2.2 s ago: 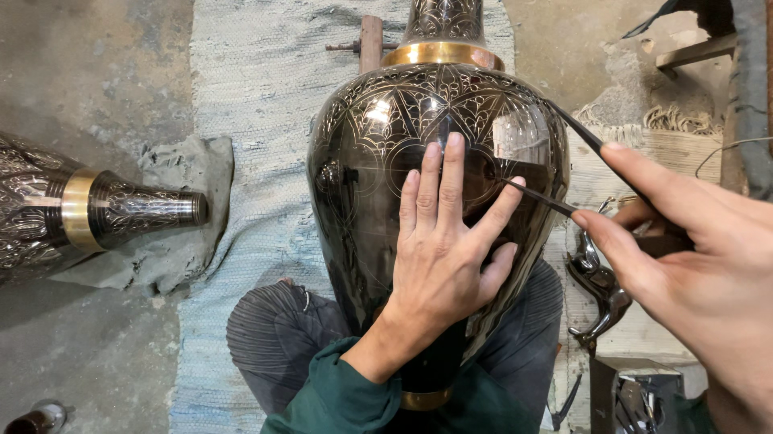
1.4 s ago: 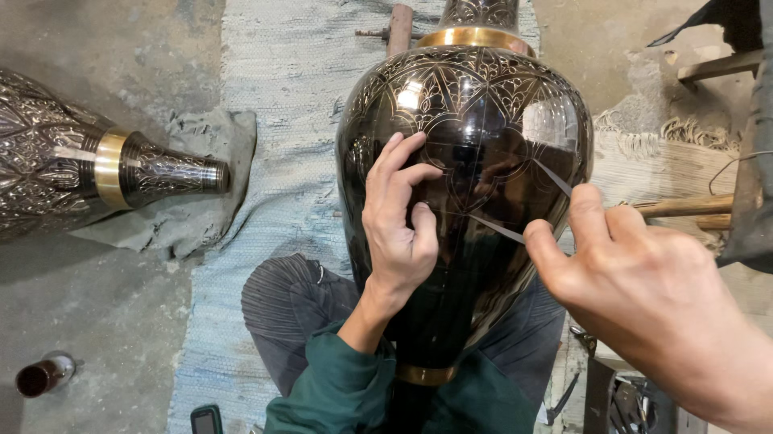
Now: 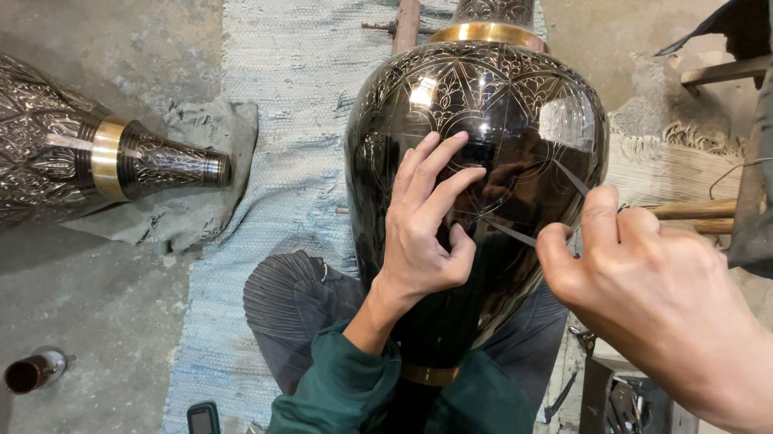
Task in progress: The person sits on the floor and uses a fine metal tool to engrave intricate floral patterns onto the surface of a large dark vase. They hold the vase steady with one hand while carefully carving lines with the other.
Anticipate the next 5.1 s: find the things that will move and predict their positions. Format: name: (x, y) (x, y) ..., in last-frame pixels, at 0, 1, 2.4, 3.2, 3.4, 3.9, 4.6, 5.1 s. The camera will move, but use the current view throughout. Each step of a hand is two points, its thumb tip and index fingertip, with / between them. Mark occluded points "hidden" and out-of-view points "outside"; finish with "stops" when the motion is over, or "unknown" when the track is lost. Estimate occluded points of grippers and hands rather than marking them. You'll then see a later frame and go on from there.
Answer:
large dark engraved vase with brass bands: (471, 190) (474, 188) (480, 186) (480, 186) (483, 184) (486, 181) (475, 193) (455, 196)
metal divider compass: (572, 224) (599, 215) (591, 216) (592, 219) (593, 217) (598, 214) (570, 232) (565, 222)
left hand: (452, 229)/(477, 170) (481, 233)/(533, 155) (553, 252)/(557, 239) (554, 256)/(564, 227) (512, 240)/(536, 170) (510, 242)/(544, 163) (439, 243)/(450, 166) (442, 245)/(452, 169)
right hand: (601, 257)/(591, 240) (659, 232)/(614, 211) (649, 234)/(663, 235) (651, 227)/(669, 233) (657, 221)/(672, 229) (639, 219)/(636, 180) (546, 279)/(591, 252) (525, 258)/(569, 251)

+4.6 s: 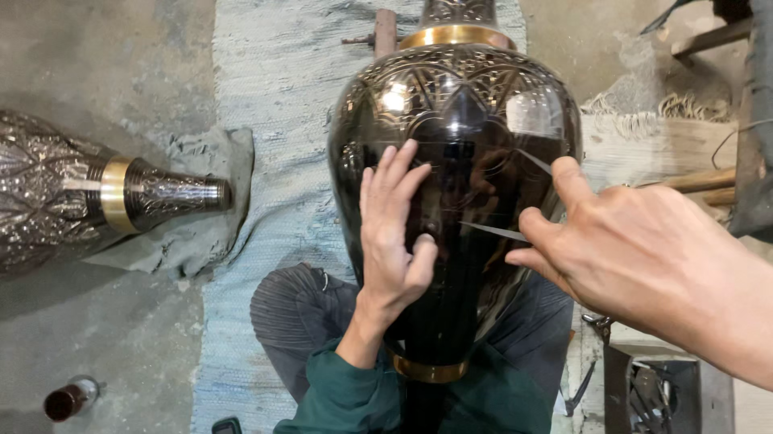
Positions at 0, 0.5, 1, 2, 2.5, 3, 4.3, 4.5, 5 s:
large dark engraved vase with brass bands: (452, 187) (435, 192) (437, 192) (442, 191) (447, 189) (448, 186) (441, 186) (436, 189) (445, 183)
metal divider compass: (550, 215) (541, 205) (542, 205) (569, 205) (567, 214) (572, 214) (552, 214) (555, 211) (569, 216)
left hand: (425, 238)/(425, 164) (430, 240)/(428, 168) (433, 240)/(429, 167) (473, 242)/(438, 165) (493, 237)/(446, 165) (497, 240)/(446, 165) (470, 243)/(435, 157) (478, 240)/(436, 161) (485, 233)/(447, 174)
right hand: (532, 261)/(573, 232) (507, 243)/(550, 232) (509, 242)/(548, 229) (537, 244)/(565, 163) (542, 249)/(567, 172) (547, 253)/(575, 171) (512, 241)/(557, 169) (524, 243)/(562, 171) (545, 249)/(573, 170)

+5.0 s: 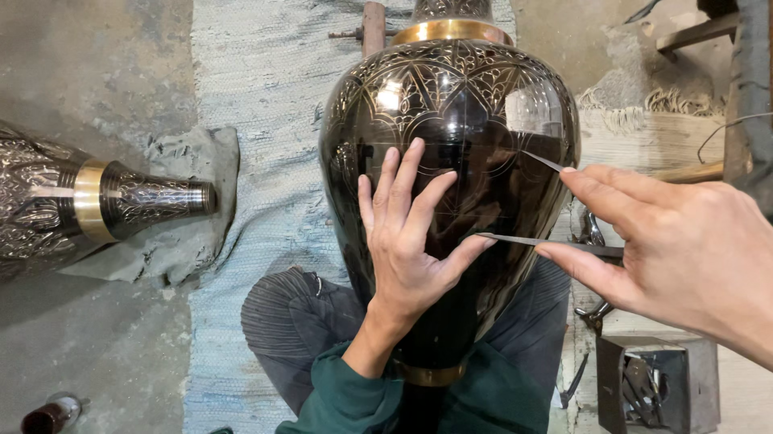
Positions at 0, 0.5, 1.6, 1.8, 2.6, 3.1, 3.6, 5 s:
metal divider compass: (576, 219) (576, 220) (553, 223) (555, 223) (572, 205) (576, 203) (577, 211) (568, 218)
left hand: (489, 238)/(449, 176) (491, 240)/(448, 176) (456, 252)/(439, 163) (454, 253)/(442, 162) (463, 246)/(494, 144) (467, 246)/(508, 153) (555, 268)/(504, 128) (515, 270)/(448, 134)
right hand: (552, 253)/(580, 172) (549, 256)/(576, 173) (509, 245)/(563, 180) (514, 249)/(566, 179) (574, 237)/(550, 177) (585, 236)/(545, 173) (579, 261)/(552, 164) (554, 259)/(568, 182)

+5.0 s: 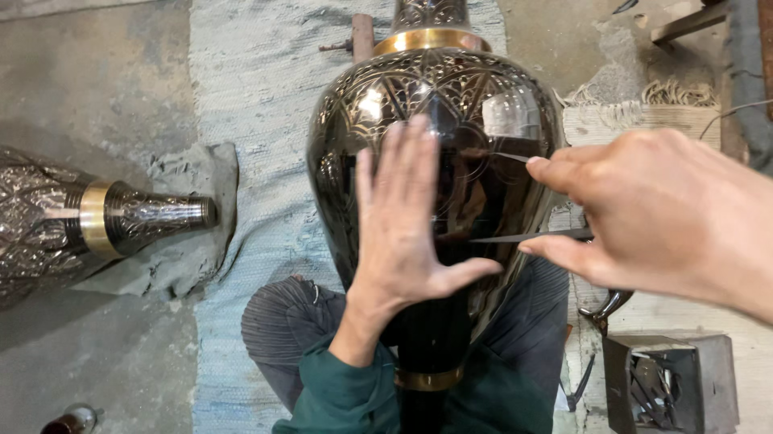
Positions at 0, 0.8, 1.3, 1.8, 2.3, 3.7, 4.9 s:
large dark engraved vase with brass bands: (435, 193) (426, 194) (425, 194) (434, 188) (452, 177) (422, 204) (422, 204)
metal divider compass: (556, 207) (528, 205) (533, 206) (559, 206) (557, 193) (542, 148) (531, 138)
left hand: (503, 262)/(424, 133) (471, 256)/(404, 149) (470, 257)/(406, 150) (460, 257)/(417, 153) (461, 254)/(411, 153) (497, 163)/(527, 136) (539, 155)/(522, 135)
right hand: (542, 249)/(555, 172) (491, 236)/(556, 202) (506, 243)/(558, 191) (557, 243)/(539, 165) (575, 199)/(534, 161) (507, 169)/(545, 93) (497, 82)/(517, 68)

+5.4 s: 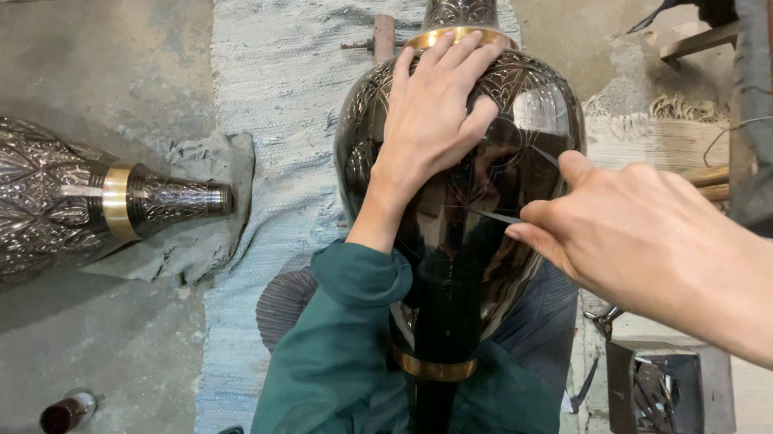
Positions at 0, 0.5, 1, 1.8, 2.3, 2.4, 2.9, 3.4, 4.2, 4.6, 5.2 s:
large dark engraved vase with brass bands: (454, 193) (461, 193) (460, 189) (464, 184) (467, 182) (467, 183) (456, 200) (450, 206) (465, 197) stops
metal divider compass: (551, 203) (554, 208) (581, 204) (588, 197) (592, 187) (594, 190) (608, 127) (623, 118) (656, 177) (646, 175) (644, 171)
left hand: (482, 103)/(494, 41) (491, 104)/(502, 40) (485, 104)/(499, 46) (477, 109)/(494, 50) (479, 109)/(496, 46) (478, 105)/(489, 45) (350, 153)/(336, 122) (319, 155)/(347, 144) (535, 224)/(556, 168) (533, 225)/(554, 163) (533, 223)/(556, 162)
right hand: (520, 241)/(550, 233) (517, 241)/(565, 252) (552, 243)/(566, 173) (593, 230)/(562, 157) (619, 200)/(553, 150) (615, 224)/(557, 153) (587, 114)/(571, 124) (602, 125)/(602, 127) (615, 206)/(675, 109) (616, 208)/(640, 122) (615, 201)/(635, 114)

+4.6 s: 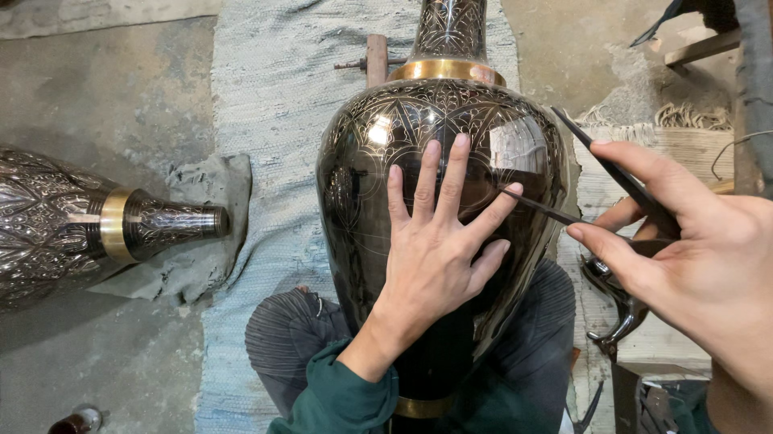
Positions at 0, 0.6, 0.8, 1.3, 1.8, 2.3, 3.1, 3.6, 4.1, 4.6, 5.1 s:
metal divider compass: (606, 200) (603, 197) (603, 197) (600, 195) (597, 195) (588, 189) (529, 236) (533, 234) (555, 219) stops
right hand: (580, 233)/(598, 147) (577, 226)/(590, 140) (578, 227)/(589, 137) (580, 229)/(587, 141) (576, 228)/(582, 141) (574, 221)/(574, 135) (561, 249)/(548, 243) (555, 231)/(554, 236) (585, 209)/(603, 204) (604, 215)/(628, 214) (598, 223)/(593, 216)

